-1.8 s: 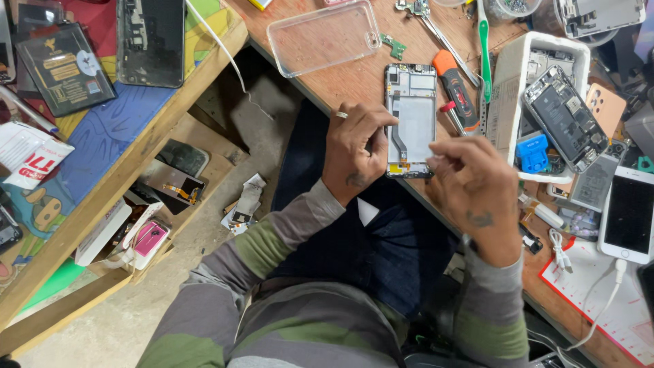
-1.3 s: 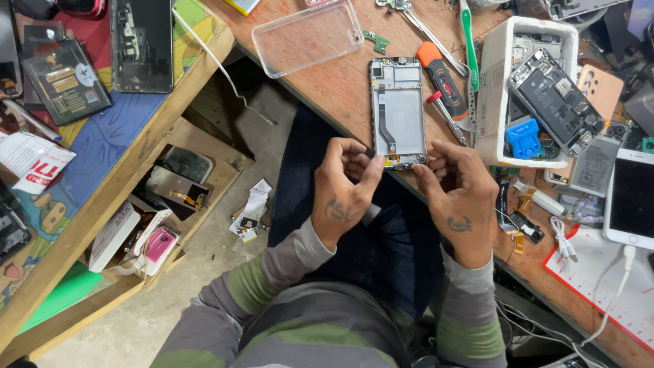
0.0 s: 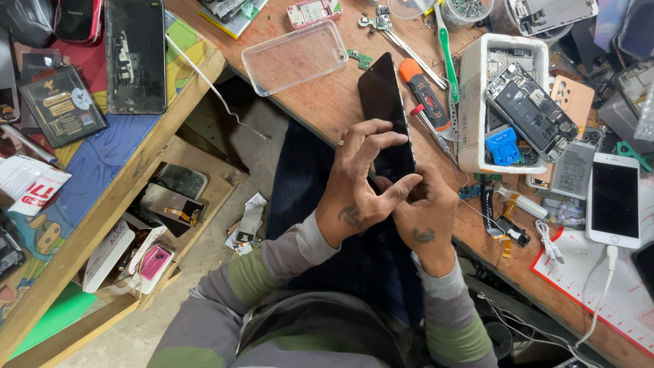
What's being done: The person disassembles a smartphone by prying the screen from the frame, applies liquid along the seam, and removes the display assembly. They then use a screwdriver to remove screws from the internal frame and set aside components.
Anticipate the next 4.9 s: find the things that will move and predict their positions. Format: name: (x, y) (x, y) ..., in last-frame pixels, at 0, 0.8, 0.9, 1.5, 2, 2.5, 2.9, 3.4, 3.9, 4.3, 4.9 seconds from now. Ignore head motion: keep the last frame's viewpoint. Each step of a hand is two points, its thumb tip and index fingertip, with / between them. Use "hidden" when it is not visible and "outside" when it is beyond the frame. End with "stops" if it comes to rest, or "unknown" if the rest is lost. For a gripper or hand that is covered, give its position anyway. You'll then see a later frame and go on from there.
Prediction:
black smartphone with open back: (387, 121) (388, 116) (387, 114) (382, 107) (383, 109) (379, 105) (385, 113) (381, 125) (379, 128) (381, 131) (373, 128)
orange and black opener pry tool: (425, 97) (425, 97) (425, 97) (425, 93) (439, 85) (473, 158) (491, 170) (499, 163) (490, 168) (509, 153) (498, 156)
left hand: (415, 180)/(400, 137) (360, 114)/(355, 90) (359, 107)/(355, 82) (358, 102)/(358, 76) (354, 103)/(361, 79) (372, 86)/(375, 51) (389, 146)/(394, 72) (386, 160)/(403, 85) (382, 157)/(399, 88) (386, 165)/(406, 89) (381, 163)/(409, 88)
right hand: (382, 179)/(402, 167) (400, 168)/(393, 154) (397, 168)/(392, 155) (427, 114)/(440, 90) (435, 107)/(457, 94) (438, 142)/(451, 132) (450, 145)/(469, 132) (454, 141)/(456, 138) (443, 141)/(453, 139) (468, 141)/(468, 137) (455, 150)/(456, 144)

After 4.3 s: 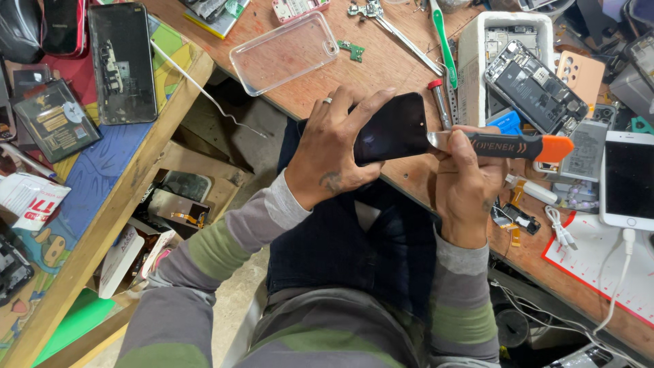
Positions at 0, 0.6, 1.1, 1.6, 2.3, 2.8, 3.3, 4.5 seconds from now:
black smartphone with open back: (370, 132) (362, 129) (363, 132) (363, 133) (362, 130) (364, 123) (365, 118) (359, 123)
orange and black opener pry tool: (503, 146) (492, 150) (489, 152) (490, 151) (488, 145) (486, 177) (479, 177) (486, 166)
left hand: (379, 165)/(390, 88) (374, 163)/(394, 85) (383, 170)/(399, 90) (390, 171)/(400, 91) (390, 165)/(399, 86) (398, 153)/(394, 79) (401, 150)/(392, 69) (388, 149)/(389, 82)
right hand: (462, 134)/(461, 130) (449, 145)/(450, 138) (452, 150)/(450, 138) (451, 150)/(447, 137) (453, 145)/(447, 131) (438, 144)/(450, 142) (432, 148)/(440, 149) (430, 142)/(445, 141)

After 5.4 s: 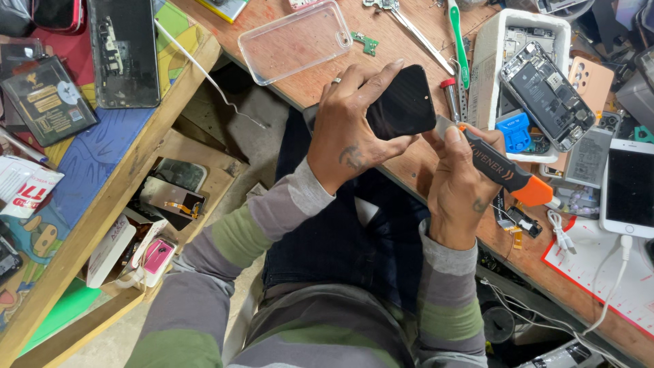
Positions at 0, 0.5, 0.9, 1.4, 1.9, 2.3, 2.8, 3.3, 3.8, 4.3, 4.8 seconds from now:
black smartphone with open back: (376, 109) (377, 108) (400, 97) (408, 94) (407, 96) (409, 91) (404, 97) (400, 99) (399, 100) (399, 99) (388, 76)
orange and black opener pry tool: (496, 166) (496, 158) (536, 170) (482, 195) (567, 150) (502, 191) (566, 145) (550, 171) (552, 158) (555, 120) (552, 81)
left hand: (414, 137)/(398, 62) (417, 138)/(398, 58) (437, 132)/(422, 49) (442, 117)/(421, 53) (437, 122)/(421, 56) (440, 118)/(420, 50) (438, 120)/(417, 51) (435, 129)/(411, 55) (431, 129)/(412, 53) (431, 127)/(414, 50) (428, 103)/(395, 22)
right hand: (457, 133)/(465, 134) (467, 130)/(462, 125) (489, 133)/(497, 126) (460, 126)/(477, 134) (492, 122)/(508, 119) (469, 130)/(484, 134) (483, 123)/(494, 120) (473, 131)/(486, 134) (464, 120)/(482, 124) (462, 112)/(475, 110) (484, 72)/(488, 79)

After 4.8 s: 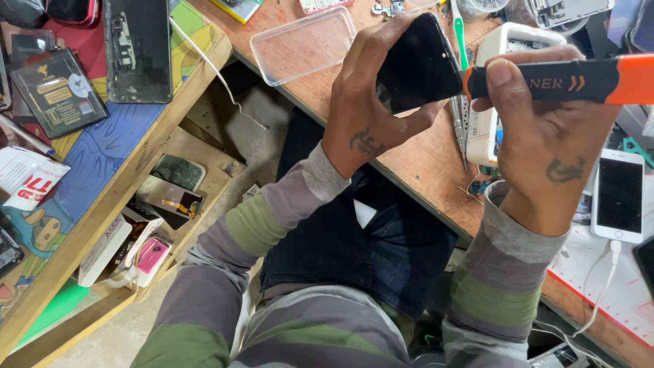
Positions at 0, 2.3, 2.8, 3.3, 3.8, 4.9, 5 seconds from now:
black smartphone with open back: (399, 74) (373, 108) (370, 113) (371, 109) stops
orange and black opener pry tool: (562, 81) (426, 25) (434, 20) stops
clear needle-tip squeeze bottle: hidden outside (482, 125) (480, 121) (479, 123) (489, 104) (490, 100)
left hand: (436, 102)/(409, 20) (367, 80)/(353, 32) (368, 71)/(356, 32) stops
right hand: (497, 71)/(499, 78) outside (463, 129)/(493, 108) (457, 125)/(488, 102) (455, 128)/(485, 105) (467, 115)/(494, 85) (468, 114)/(494, 83)

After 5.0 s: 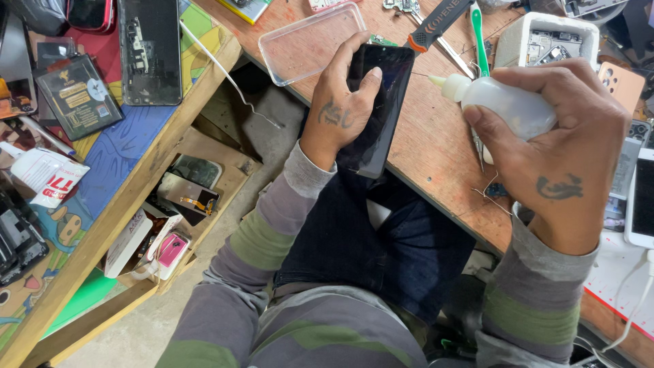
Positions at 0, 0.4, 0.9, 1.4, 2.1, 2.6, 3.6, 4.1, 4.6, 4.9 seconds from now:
clear needle-tip squeeze bottle: (502, 104) (503, 107) (515, 94) (517, 61) (516, 70) (514, 81) (510, 93) (506, 98) (521, 97) (482, 115)
left hand: (376, 72)/(369, 35) (376, 72)/(369, 35) (378, 72)/(370, 35) (376, 72)/(369, 35) (375, 69)/(367, 30) (374, 71)/(367, 34) (375, 69)/(368, 32) (375, 70)/(368, 33) (376, 70)/(368, 35) (395, 74)/(366, 32)
right hand: (479, 119)/(505, 86) (480, 118)/(508, 84) (498, 108)/(539, 76) (492, 82)/(525, 56) (495, 92)/(533, 76) (490, 92)/(527, 78) (484, 102)/(526, 89) (481, 112)/(522, 99) (488, 106)/(535, 87) (470, 131)/(507, 115)

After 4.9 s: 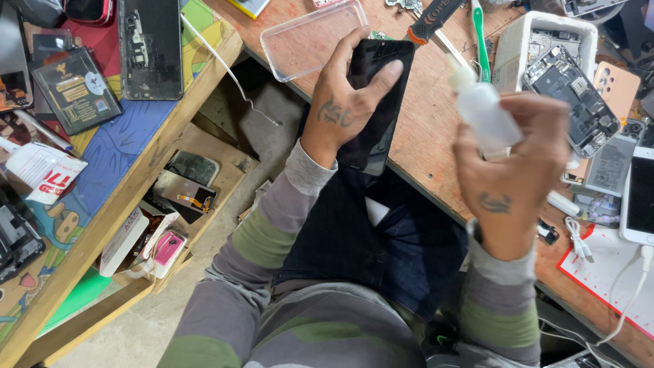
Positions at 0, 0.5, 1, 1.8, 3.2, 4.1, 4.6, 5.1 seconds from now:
black smartphone with open back: (378, 107) (377, 106) (405, 111) (411, 95) (419, 82) (414, 84) (416, 83) (414, 77)
orange and black opener pry tool: (436, 15) (470, 17) (543, 141) (521, 144) (527, 132) (513, 138) (510, 131) (500, 132)
clear needle-tip squeeze bottle: (484, 110) (442, 86) (469, 81) stops
left hand: (397, 69)/(367, 28) (414, 103)/(377, 20) (431, 140)/(420, 54) (434, 117)/(432, 21) (435, 121)/(416, 30) (432, 120)/(408, 36) (433, 117)/(407, 31) (435, 114)/(409, 30)
right hand: (471, 127)/(509, 110) (454, 90)/(497, 56) (511, 112)/(502, 115) (488, 116)/(494, 115) (498, 106)/(506, 104) (483, 110)/(491, 107) (483, 106)/(488, 97) (474, 107)/(478, 96)

